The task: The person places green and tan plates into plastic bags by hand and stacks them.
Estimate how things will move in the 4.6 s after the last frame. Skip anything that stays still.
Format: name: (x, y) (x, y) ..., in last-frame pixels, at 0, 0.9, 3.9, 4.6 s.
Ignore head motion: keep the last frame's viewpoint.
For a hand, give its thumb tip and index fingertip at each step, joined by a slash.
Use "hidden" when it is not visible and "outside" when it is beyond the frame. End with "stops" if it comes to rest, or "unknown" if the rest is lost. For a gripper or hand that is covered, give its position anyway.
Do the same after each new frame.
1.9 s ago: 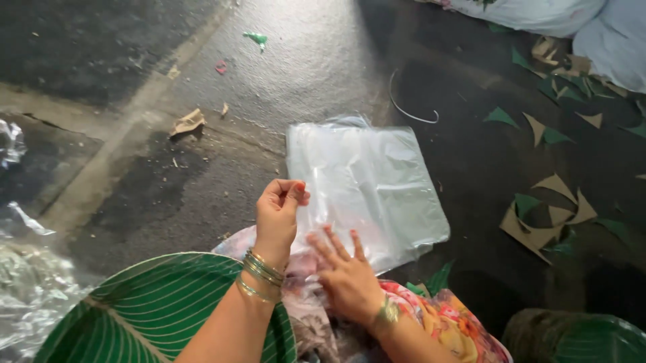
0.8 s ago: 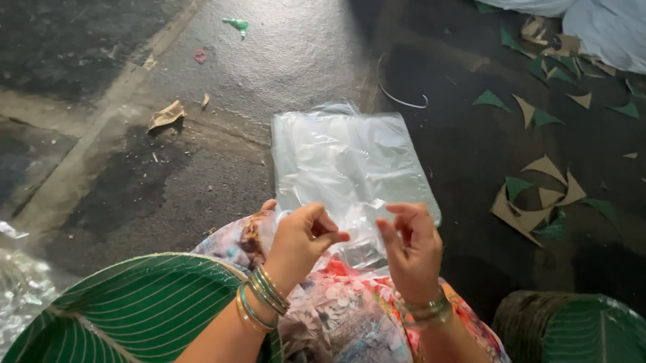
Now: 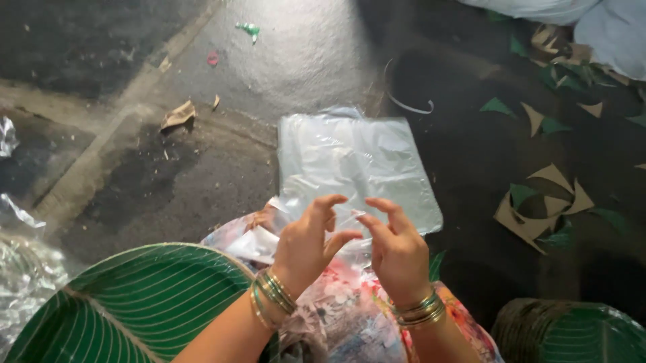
clear plastic bag: (328, 232) (233, 189) hidden hidden
left hand: (342, 225)/(338, 199) (128, 175)/(145, 145) outside/(350, 344) (362, 345)/(373, 305)
right hand: (379, 231)/(360, 213) (347, 207)/(328, 188) unknown

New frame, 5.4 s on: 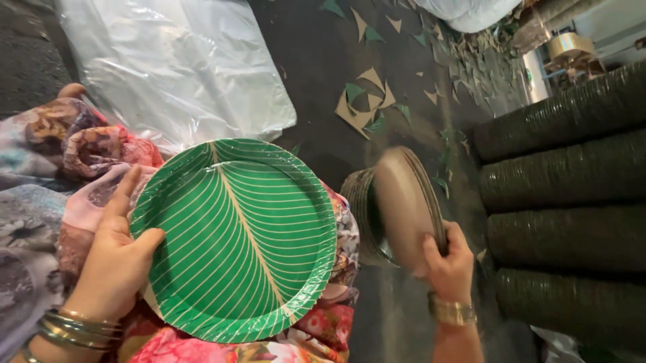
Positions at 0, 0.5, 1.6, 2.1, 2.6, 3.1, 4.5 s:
stack of green leaf-print plates: (235, 240) (265, 206) (311, 241) (206, 190) (186, 172) (233, 207) (266, 238)
small bunch of green and tan plates: (409, 210) hidden hidden hidden (389, 202) (462, 262) (462, 262)
left hand: (164, 233)/(152, 174) (146, 316)/(165, 230) outside/(297, 287) (83, 276)/(67, 185) outside outside/(160, 295) outside/(268, 325)
right hand: (427, 238)/(431, 230) (249, 361)/(244, 324) (379, 301)/(423, 314) unknown

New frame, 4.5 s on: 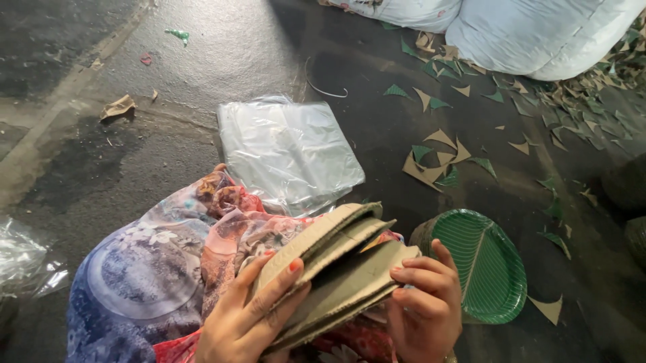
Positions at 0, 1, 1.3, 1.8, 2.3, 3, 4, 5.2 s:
stack of green leaf-print plates: (328, 274) (313, 268) (152, 279) (105, 190) stops
clear plastic bag: hidden hidden hidden (254, 167) (270, 161) (246, 131) (246, 138) (238, 137)
left hand: (291, 346)/(300, 287) (239, 314)/(253, 266) (55, 319)/(35, 285) (155, 190)/(147, 160) (235, 159)/(240, 149) (252, 168)/(261, 156) (259, 166)/(251, 175) (272, 171)/(270, 181)
right hand: (389, 286)/(402, 290) (369, 286)/(379, 256) (413, 280)/(427, 254) (322, 223)/(327, 199) (283, 218)/(293, 210) (279, 182)/(281, 172) (280, 163)/(279, 155) (289, 170)/(287, 175)

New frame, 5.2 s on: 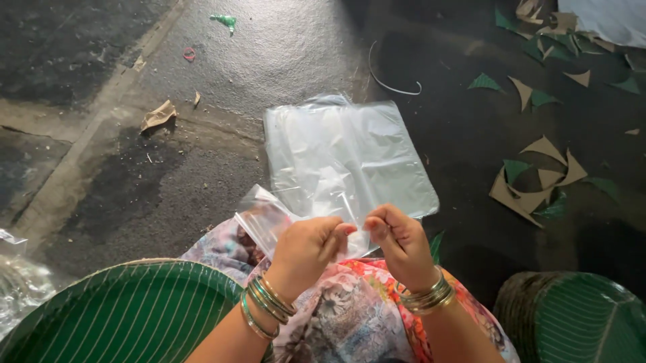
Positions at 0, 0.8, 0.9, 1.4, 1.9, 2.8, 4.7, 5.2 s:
clear plastic bag: (308, 220) (303, 220) (315, 226) (325, 227) (389, 183) (168, 253) hidden hidden
left hand: (346, 231)/(342, 240) (336, 235)/(338, 229) (319, 227)/(328, 216) (331, 229)/(323, 194) (261, 165)/(267, 155) (40, 351)/(72, 308) unknown
right hand: (368, 227)/(364, 231) (350, 242)/(362, 205) (359, 232)/(365, 209) (383, 223)/(366, 207) (488, 205)/(493, 167) (264, 258)/(231, 245) unknown

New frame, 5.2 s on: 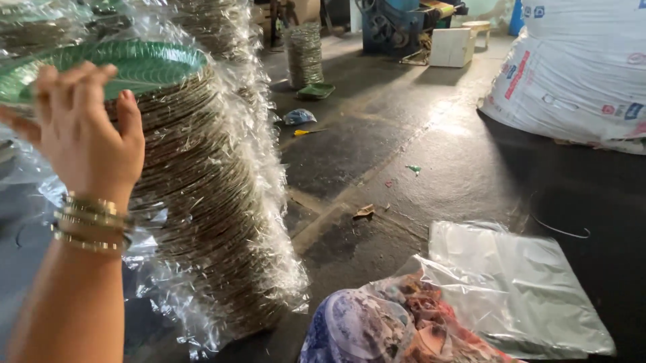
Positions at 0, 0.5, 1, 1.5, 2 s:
stack of green leaf-print plates: hidden outside outside (439, 342) (442, 339)
left hand: (116, 107)/(95, 86) (328, 344)/(340, 336) outside outside/(431, 326) outside/(425, 319)

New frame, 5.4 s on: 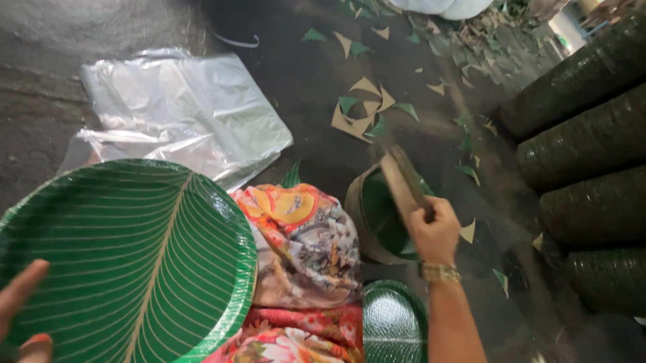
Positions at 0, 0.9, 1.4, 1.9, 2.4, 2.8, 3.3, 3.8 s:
stack of green leaf-print plates: (126, 267) (244, 232) (277, 240) (278, 238) (268, 238) (214, 235) (68, 333) outside
clear plastic bag: (141, 151) (141, 151) (141, 151) (141, 151) (141, 151) (141, 151) (141, 151) (176, 150)
left hand: (54, 328)/(45, 268) (223, 328)/(207, 262) (265, 348)/(248, 277) (260, 344)/(242, 272) (255, 339)/(220, 257) (147, 307)/(105, 239) outside (94, 85)/(96, 66)
right hand: (418, 209)/(421, 199) (270, 290)/(277, 270) (302, 256)/(318, 258) (302, 251)/(309, 233) (306, 246)/(303, 243) (310, 236)/(324, 201) (353, 213)/(353, 191) (213, 169)/(238, 132)

